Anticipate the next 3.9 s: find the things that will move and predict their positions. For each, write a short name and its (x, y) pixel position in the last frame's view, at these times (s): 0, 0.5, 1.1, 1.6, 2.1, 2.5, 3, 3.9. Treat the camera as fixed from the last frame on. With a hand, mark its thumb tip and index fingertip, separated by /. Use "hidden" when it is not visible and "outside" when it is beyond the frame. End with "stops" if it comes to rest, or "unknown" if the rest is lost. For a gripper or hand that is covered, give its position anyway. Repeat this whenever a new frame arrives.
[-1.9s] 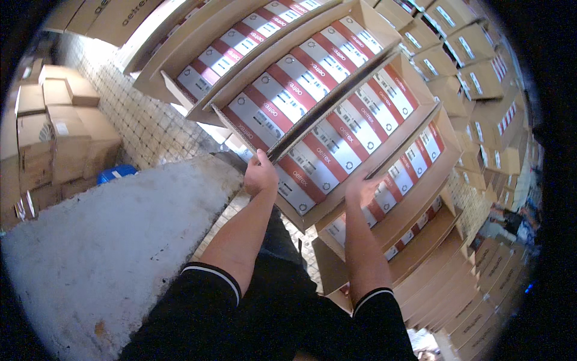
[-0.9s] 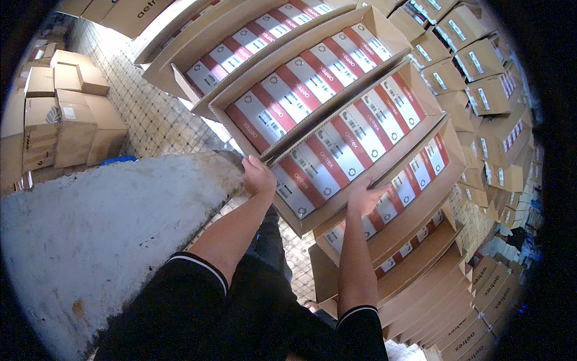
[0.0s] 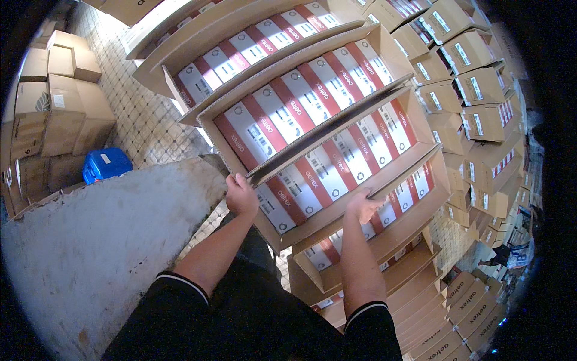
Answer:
left hand: (238, 174)/(234, 176) (307, 162)/(300, 137) (316, 151)/(314, 127) (316, 155)/(314, 127) stops

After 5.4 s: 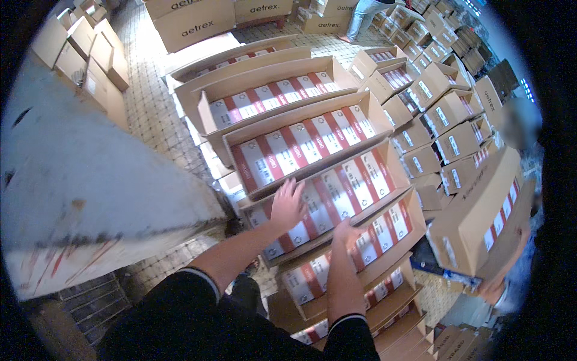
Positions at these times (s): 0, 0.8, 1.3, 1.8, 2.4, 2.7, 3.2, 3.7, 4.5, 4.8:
open cardboard carton of red and white shoe boxes: (307, 144) (307, 144) (307, 144) (307, 144) (307, 144) (307, 144) (307, 144) (307, 144) (272, 120) (276, 119)
left hand: (303, 204)/(301, 184) (151, 281)/(151, 274) (118, 313)/(120, 315) (92, 234)/(95, 234) (101, 169)/(102, 170) (110, 139)/(111, 141) (131, 129)/(133, 132) (174, 97)/(180, 94) (156, 101)/(158, 101) (147, 100)/(148, 102)
right hand: (347, 217)/(368, 230) (177, 275)/(185, 265) (143, 262)/(153, 255) (121, 198)/(130, 193) (140, 214)/(149, 218) (133, 164)/(143, 167) (194, 118)/(210, 111) (194, 122)/(206, 118) (197, 141)/(203, 142) (207, 138)/(214, 141)

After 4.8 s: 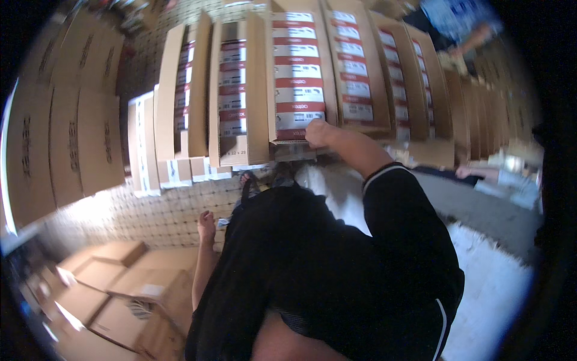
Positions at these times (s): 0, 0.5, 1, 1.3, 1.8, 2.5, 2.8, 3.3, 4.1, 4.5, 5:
open cardboard carton of red and white shoe boxes: (299, 77) (300, 61) (296, 56) (293, 63) (295, 61) (296, 62) (295, 59) (295, 54) stops
left hand: (212, 213)/(210, 212) (255, 247)/(256, 247) (236, 224)/(237, 222) (241, 231)/(239, 231) (233, 136)/(228, 133) (278, 77)/(266, 79) (277, 81)/(264, 79) (275, 82)/(260, 78) (274, 84)/(258, 81) unknown
right hand: (314, 143)/(317, 139) (333, 60)/(340, 48) (330, 61)/(337, 52) (323, 141)/(325, 138) (326, 88)/(341, 80) (326, 90)/(340, 80) (326, 89)/(341, 79) (326, 90)/(341, 80) stops

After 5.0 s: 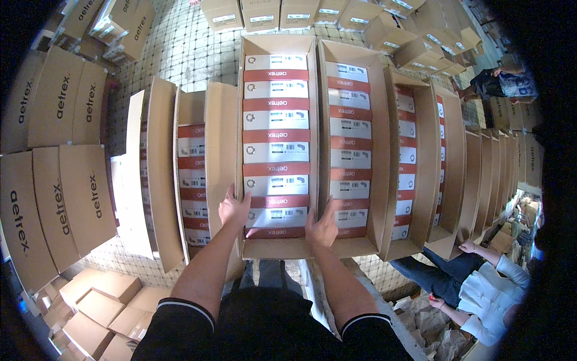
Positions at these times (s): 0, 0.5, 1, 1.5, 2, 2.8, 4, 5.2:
open cardboard carton of red and white shoe boxes: (276, 146) (276, 145) (276, 146) (276, 147) (273, 168) stops
open cardboard carton of red and white shoe boxes: (197, 180) (197, 180) (197, 180) (197, 180) (197, 180) (212, 178) (208, 187) (188, 209)
left hand: (250, 194)/(232, 187) (248, 194)/(233, 186) (248, 195)/(232, 185) (249, 193)/(234, 183) (224, 225)/(216, 212) (200, 263)/(196, 253) (177, 251)/(170, 245) (149, 244)/(147, 235)
right hand: (313, 211)/(334, 196) (313, 211)/(334, 197) (312, 210)/(333, 196) (313, 209)/(333, 196) (311, 204)/(333, 190) (228, 269)/(243, 257) (244, 267)/(251, 261) (228, 264)/(249, 259)

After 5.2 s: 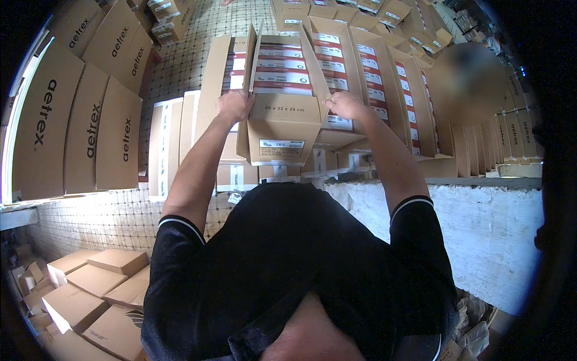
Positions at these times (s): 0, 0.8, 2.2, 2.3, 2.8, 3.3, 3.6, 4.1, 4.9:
open cardboard carton of red and white shoe boxes: (281, 90) (282, 91) (281, 104) stops
left hand: (254, 96)/(243, 100) (253, 105)/(241, 111) (203, 216)/(202, 222) (209, 209)/(208, 215) (204, 199)/(202, 205) (212, 207)/(209, 212) (235, 160)/(229, 162) (263, 117)/(244, 115) (251, 115)/(244, 122)
right hand: (327, 103)/(336, 109) (321, 110)/(332, 116) (273, 182)/(274, 177) (277, 189)/(279, 181) (273, 163)/(280, 145) (289, 165)/(291, 159) (302, 125)/(315, 111) (310, 128)/(318, 115) (309, 127)/(319, 115)

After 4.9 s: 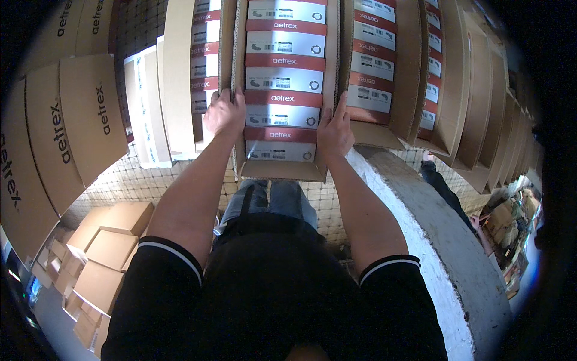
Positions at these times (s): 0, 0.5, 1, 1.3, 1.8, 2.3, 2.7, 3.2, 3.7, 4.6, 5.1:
open cardboard carton of red and white shoe boxes: (284, 81) (284, 81) (284, 78) (285, 78) (284, 68) (284, 65) (286, 64) (286, 61) (284, 65) (286, 53) (285, 56)
left hand: (238, 89)/(229, 97) (239, 91)/(230, 98) (239, 92)/(230, 99) (238, 93)/(231, 101) (239, 94)/(231, 102) (239, 95)/(231, 103) (239, 97)/(231, 105) (240, 99)/(232, 107) (242, 99)/(234, 105) (241, 97)/(232, 101) (222, 93)/(211, 77)
right hand: (328, 110)/(347, 93) (327, 111)/(346, 94) (328, 112)/(347, 95) (327, 112)/(347, 96) (327, 115)/(346, 100) (326, 116)/(346, 99) (327, 117)/(346, 101) (321, 94)/(347, 73) outside (263, 144)/(263, 136) (306, 201)/(307, 191)

